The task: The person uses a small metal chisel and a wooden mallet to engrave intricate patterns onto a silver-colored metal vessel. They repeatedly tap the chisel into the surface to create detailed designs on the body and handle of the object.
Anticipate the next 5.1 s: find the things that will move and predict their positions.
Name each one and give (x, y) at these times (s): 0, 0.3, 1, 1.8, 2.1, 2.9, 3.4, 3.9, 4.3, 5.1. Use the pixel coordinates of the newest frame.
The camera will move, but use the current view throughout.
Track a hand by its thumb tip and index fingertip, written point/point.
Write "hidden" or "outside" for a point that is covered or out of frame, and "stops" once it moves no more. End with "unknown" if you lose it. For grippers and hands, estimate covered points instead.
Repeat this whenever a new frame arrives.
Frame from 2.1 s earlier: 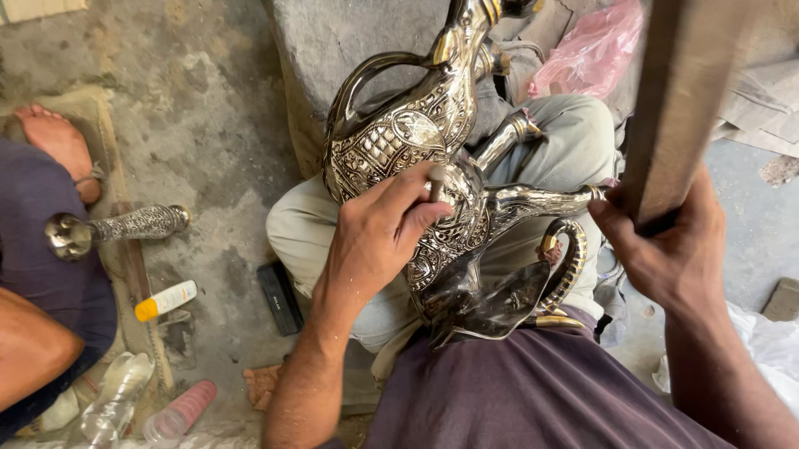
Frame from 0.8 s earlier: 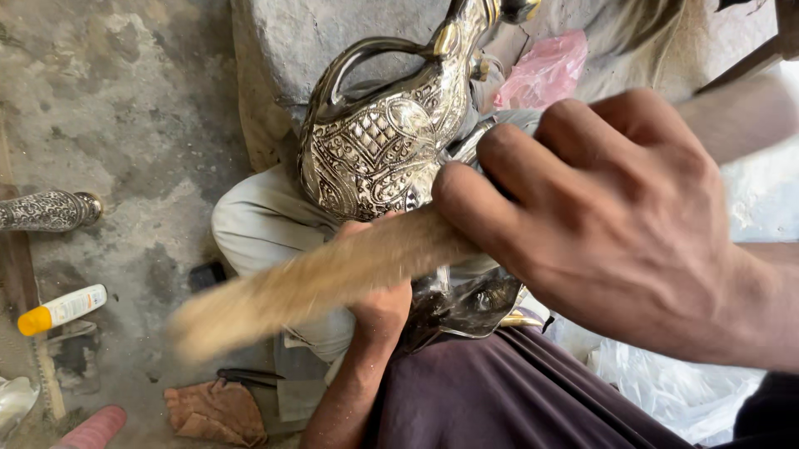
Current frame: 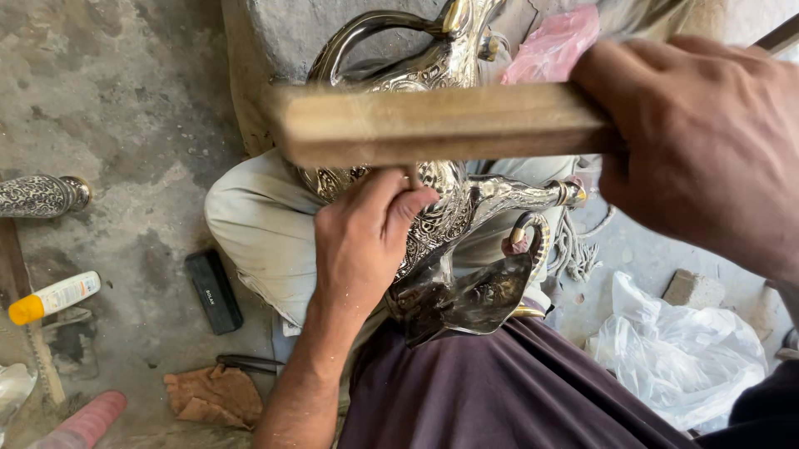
wooden mallet stick: (537, 118) (598, 82) (659, 104) (582, 74) (493, 112) (422, 216) (496, 96) (517, 74) (543, 125) (543, 72)
small metal chisel: (413, 178) (448, 171) (385, 166) (456, 151) (387, 179) (392, 178) (396, 177) (419, 161) (423, 152) (432, 132)
left hand: (431, 191)/(412, 170) (442, 197)/(447, 158) (413, 182)/(398, 170) (427, 173)/(443, 144) (408, 192)/(385, 199) (387, 198)/(377, 209) (413, 181)/(391, 175) (432, 193)/(417, 149) (428, 176)/(421, 151) (428, 161)/(424, 124)
right hand: (603, 124)/(602, 97) (577, 146)/(599, 104) (611, 184)/(647, 145) (600, 136)/(630, 103) (541, 114)/(542, 70) (463, 189)/(455, 134) (574, 75)/(552, 32) (580, 89)/(588, 49) (618, 129)/(624, 99) (625, 82)/(627, 49)

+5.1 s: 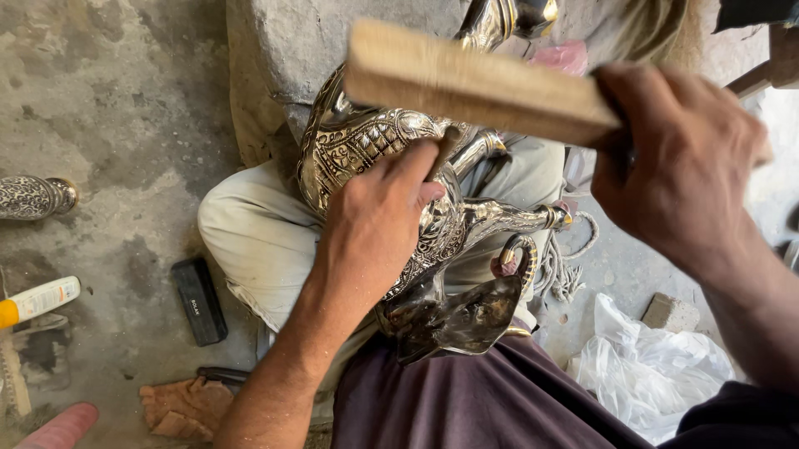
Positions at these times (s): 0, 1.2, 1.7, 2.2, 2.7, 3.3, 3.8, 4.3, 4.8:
wooden mallet stick: (543, 106) (517, 104) (560, 99) (502, 107) (431, 55) (480, 110) (456, 39) (435, 66) (567, 111)
small metal chisel: (441, 155) (399, 178) (388, 184) (402, 180) (388, 171) (395, 179) (391, 165) (393, 165) (370, 177)
left hand: (435, 182)/(433, 147) (421, 194)/(398, 187) (420, 188)/(397, 194) (422, 179)/(396, 190) (420, 179)/(396, 183) (419, 178)/(396, 184) (421, 177)/(396, 185) (422, 177)/(399, 182) (401, 180)/(378, 168)
right hand: (616, 120)/(619, 91) (574, 86)/(562, 67) (579, 96)/(578, 72) (581, 83)/(555, 63) (570, 84)/(552, 45) (557, 87)/(535, 68) (541, 67)/(525, 50) (560, 81)/(544, 57) (590, 174)/(613, 138)

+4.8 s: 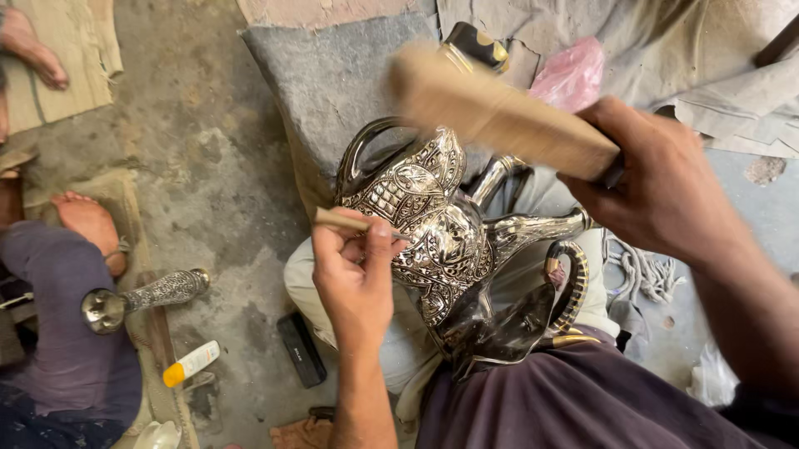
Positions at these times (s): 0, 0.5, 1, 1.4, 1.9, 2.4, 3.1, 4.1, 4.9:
wooden mallet stick: (518, 122) (532, 150) (555, 157) (544, 170) (537, 124) (526, 135) (517, 127) (512, 134) (466, 66)
small metal chisel: (360, 224) (461, 183) (452, 180) (457, 186) (451, 178) (451, 181) (433, 180) (425, 181) (411, 181)
left hand: (383, 221)/(367, 215) (468, 213)/(452, 182) (464, 210)/(443, 186) (464, 210)/(448, 181) (459, 209)/(440, 184) (460, 210)/(442, 183) (453, 196)/(427, 186) (447, 192)/(422, 190) (439, 187)/(415, 191)
right hand: (560, 170)/(571, 131) (556, 203)/(573, 162) (575, 173)/(573, 154) (571, 188)/(570, 162) (552, 178)/(570, 143) (565, 191)/(566, 158) (558, 170)/(564, 138) (553, 144)/(557, 119) (536, 134)/(547, 90)

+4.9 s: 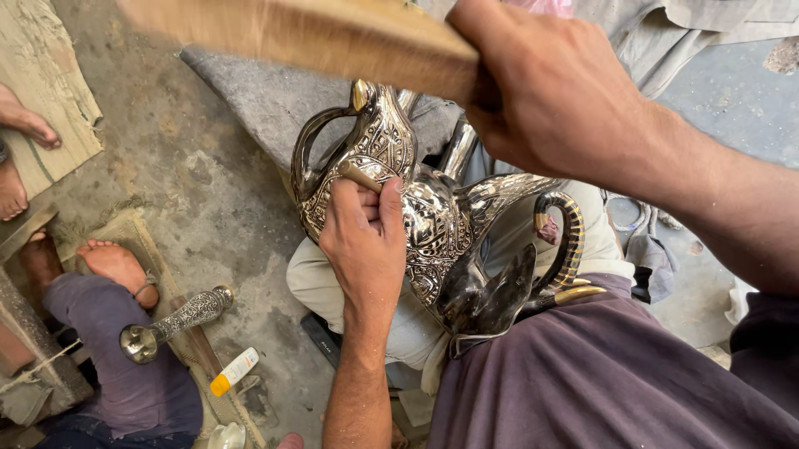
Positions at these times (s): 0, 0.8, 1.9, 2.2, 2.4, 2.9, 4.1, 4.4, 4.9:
wooden mallet stick: (375, 47) (550, 198) (574, 127) (525, 149) (540, 121) (497, 73) (572, 226) (634, 201) (571, 201)
small metal chisel: (367, 181) (469, 182) (456, 162) (445, 152) (396, 164) (370, 198) (475, 201) (473, 202) (467, 184)
left hand: (397, 180)/(376, 189) (443, 191)/(460, 175) (451, 183)/(440, 168) (446, 179)/(430, 162) (421, 178)/(399, 166) (404, 198)/(376, 206) (451, 207)/(477, 192) (446, 206)/(476, 191) (442, 197)/(465, 174)
right hand: (479, 100)/(475, 46) (574, 243)/(585, 211) (572, 207)/(589, 177) (575, 201)/(583, 170) (570, 178)/(583, 142) (526, 62)/(521, 50) (583, 277)/(618, 244) (606, 263)/(622, 242) (570, 254)/(598, 229)

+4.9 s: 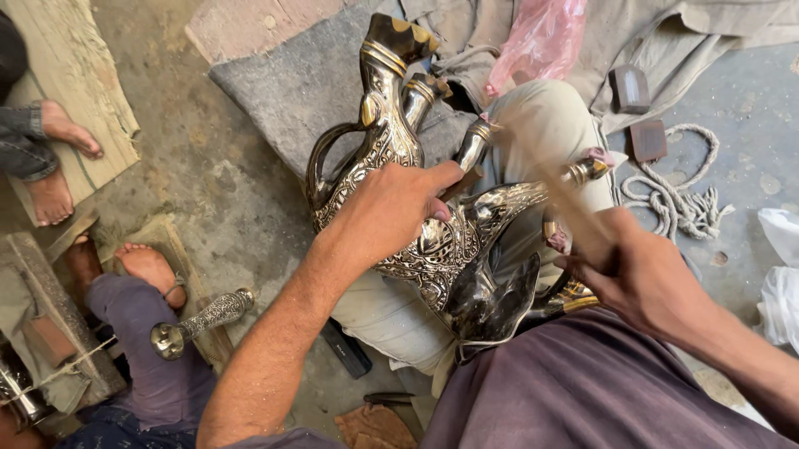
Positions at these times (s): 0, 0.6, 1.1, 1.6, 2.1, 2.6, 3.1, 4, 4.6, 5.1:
wooden mallet stick: (568, 206) (531, 120) (514, 89) (489, 140) (450, 108) (417, 144) (537, 185) (505, 149) (627, 45) (616, 265)
small metal chisel: (457, 188) (436, 176) (424, 174) (416, 175) (362, 207) (364, 212) (442, 197) (433, 182) (373, 221) (362, 285)
left hand: (432, 200)/(455, 178) (443, 201)/(430, 178) (437, 200)/(413, 181) (429, 195)/(405, 176) (395, 207)/(374, 216) (393, 207)/(374, 218) (432, 213)/(438, 195) (437, 208)/(424, 191) (396, 226)/(383, 222) (384, 288)/(375, 281)
right hand: (566, 259)/(596, 233) (550, 190)/(586, 156) (533, 185)/(561, 148) (529, 170)/(553, 133) (494, 141)/(516, 103) (456, 133)/(454, 108) (554, 233)/(583, 194) (536, 197)/(558, 161) (596, 135)/(643, 98) (591, 244)/(599, 200)

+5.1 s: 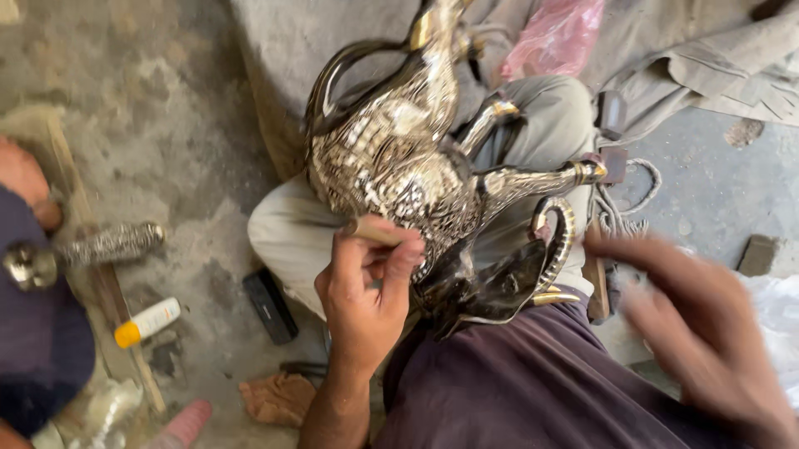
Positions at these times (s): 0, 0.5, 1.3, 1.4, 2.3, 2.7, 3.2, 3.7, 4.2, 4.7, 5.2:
wooden mallet stick: (597, 274) hidden hidden hidden (611, 269) (701, 190) (563, 105) (688, 139) (632, 112) (672, 122) (619, 142)
small metal chisel: (385, 234) (389, 249) (390, 253) (384, 248) (397, 165) (444, 136) (453, 140) (489, 143) (519, 155) stops
left hand: (414, 244)/(399, 234) (411, 262)/(397, 248) (408, 262)/(398, 252) (410, 254)/(399, 246) (425, 182)/(402, 151) (463, 164)/(439, 126) (463, 164)/(447, 131) (498, 173)/(489, 131) (499, 175)/(505, 153) (491, 167)/(502, 157) (491, 176)/(501, 164)
right hand: (581, 250)/(597, 212) (516, 257)/(520, 212) (562, 266)/(565, 221) (573, 267)/(579, 223) (601, 247)/(607, 237) (690, 183)/(699, 198) (588, 113)/(583, 62) (634, 187)/(659, 184) (586, 209)/(604, 185) (591, 217)/(610, 203) (582, 221)/(596, 197)

